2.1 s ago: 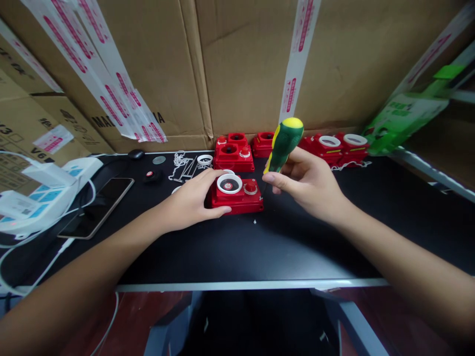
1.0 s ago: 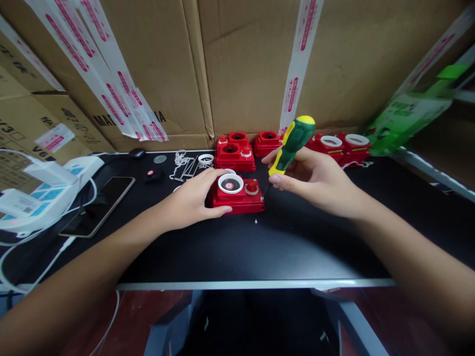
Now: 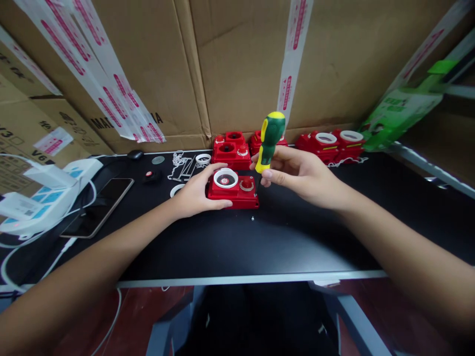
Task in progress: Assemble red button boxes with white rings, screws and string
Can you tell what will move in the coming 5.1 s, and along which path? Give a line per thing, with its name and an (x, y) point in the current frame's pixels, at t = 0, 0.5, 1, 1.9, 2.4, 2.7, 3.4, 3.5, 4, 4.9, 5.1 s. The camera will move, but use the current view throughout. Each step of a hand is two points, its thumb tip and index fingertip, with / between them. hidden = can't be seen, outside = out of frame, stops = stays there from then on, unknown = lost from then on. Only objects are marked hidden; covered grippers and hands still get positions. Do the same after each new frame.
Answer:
green and yellow screwdriver: (268, 148) (270, 153) (273, 154) (272, 155) (275, 158) (275, 158) (278, 158) (276, 156) (276, 158) stops
right hand: (260, 179)/(257, 167) (263, 183)/(257, 169) (266, 189)/(259, 170) (266, 191)/(253, 168) (266, 193)/(255, 171) (264, 192)/(258, 170) (266, 189)/(259, 168) (265, 189)/(255, 167) (266, 192)/(258, 173) (261, 192)/(256, 170) (268, 191)/(251, 174)

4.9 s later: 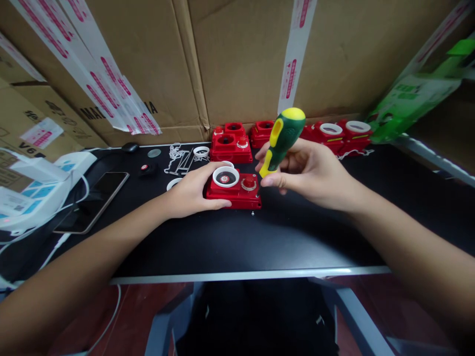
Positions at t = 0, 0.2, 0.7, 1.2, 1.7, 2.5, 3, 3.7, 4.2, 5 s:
left hand: (233, 205)/(231, 168) (232, 205)/(231, 168) (230, 203)/(230, 167) (231, 204)/(231, 168) (231, 203)/(231, 169) (231, 203)/(231, 166) (232, 205)/(231, 167) (230, 202)/(230, 167) (232, 205)/(233, 168) (193, 159)/(198, 159)
right hand: (262, 186)/(256, 162) (270, 185)/(252, 167) (265, 181)/(260, 163) (268, 176)/(264, 157) (264, 169)/(265, 154) (266, 176)/(264, 154) (266, 177)/(274, 154) (268, 181)/(268, 166) (268, 177)/(259, 162) (277, 176)/(282, 174)

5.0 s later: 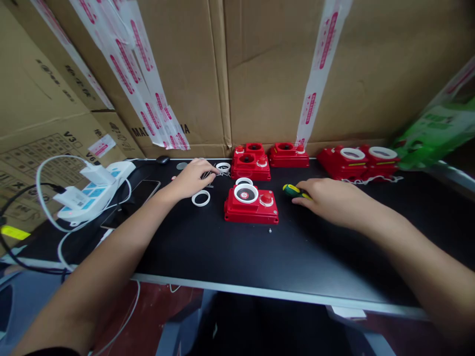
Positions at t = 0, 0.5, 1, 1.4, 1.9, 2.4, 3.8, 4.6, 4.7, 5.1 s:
green and yellow screwdriver: (298, 193) (304, 194) (302, 195) (299, 197) (297, 196) (291, 199) stops
red button box with white ring: (252, 205) (252, 205) (252, 205) (252, 205) (252, 205) (252, 205) (252, 205) (252, 205) (252, 205) (244, 214)
small silver screw: hidden hidden hidden hidden hidden hidden hidden (258, 215) (259, 209) (264, 207)
left hand: (216, 173)/(219, 174) (219, 179)/(222, 175) (213, 177)/(216, 177) (215, 187)/(216, 188) (213, 187)/(218, 189) (214, 189)/(223, 187) (213, 199)/(222, 196) (252, 217)/(256, 214) (248, 212)/(257, 199) (249, 222)/(257, 195)
right hand: (294, 195)/(300, 193) (296, 196)/(302, 195) (297, 198)/(301, 197) (296, 198)/(301, 196) (296, 199)/(300, 194) (291, 195)/(295, 185) (271, 201)/(257, 191) (261, 217)/(260, 215) (264, 213)/(262, 211) (266, 211)/(264, 208)

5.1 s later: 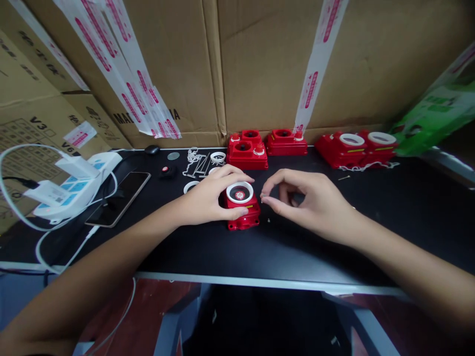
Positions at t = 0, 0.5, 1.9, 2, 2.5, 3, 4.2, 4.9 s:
green and yellow screwdriver: (300, 197) (300, 197) (301, 155) (298, 156) (295, 160) (280, 157) (285, 163) (284, 157)
small silver screw: (263, 197) (256, 208) hidden hidden hidden hidden hidden hidden
left hand: (247, 213)/(255, 184) (245, 213)/(253, 185) (252, 209)/(249, 183) (252, 209)/(249, 182) (250, 209)/(249, 182) (251, 208)/(248, 182) (246, 217)/(251, 182) (240, 230)/(255, 181)
right hand: (266, 201)/(263, 198) (259, 209)/(261, 209) (284, 164)/(288, 157) (282, 165)/(287, 159) (279, 174)/(280, 165) (268, 171)/(271, 166) (253, 206)/(271, 176) (262, 202)/(268, 173)

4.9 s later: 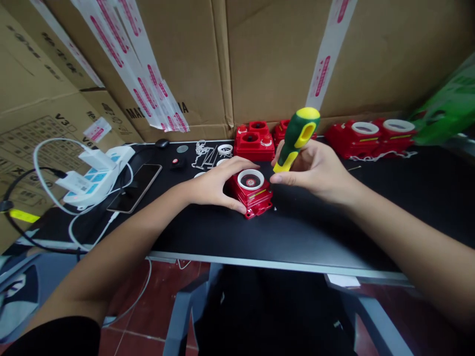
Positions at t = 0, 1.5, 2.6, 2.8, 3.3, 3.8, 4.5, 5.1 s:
green and yellow screwdriver: (292, 145) (290, 142) (289, 140) (288, 139) (290, 138) (296, 141) (303, 141) (301, 141)
left hand: (249, 216)/(263, 171) (239, 198)/(257, 172) (250, 198)/(255, 167) stops
right hand: (270, 188)/(276, 161) (272, 183)/(275, 159) (292, 155)/(279, 146) (285, 158)/(281, 142) (284, 156)/(275, 145) (284, 160)/(283, 139) (290, 152)/(294, 138) (294, 146)/(296, 126)

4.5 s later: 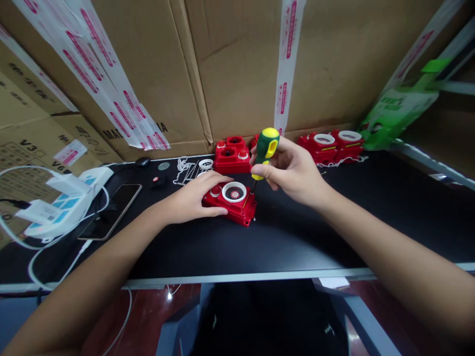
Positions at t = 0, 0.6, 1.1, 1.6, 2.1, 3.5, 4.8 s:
left hand: (229, 213)/(233, 182) (229, 214)/(233, 182) (228, 213)/(234, 182) (228, 213)/(234, 183) (227, 214)/(234, 183) (235, 219)/(236, 198) (237, 226)/(236, 199)
right hand: (251, 169)/(257, 155) (253, 164)/(257, 145) (250, 176)/(261, 151) (251, 175)/(259, 156) (263, 163)/(256, 155) (263, 166)/(272, 147) (259, 162)/(255, 153)

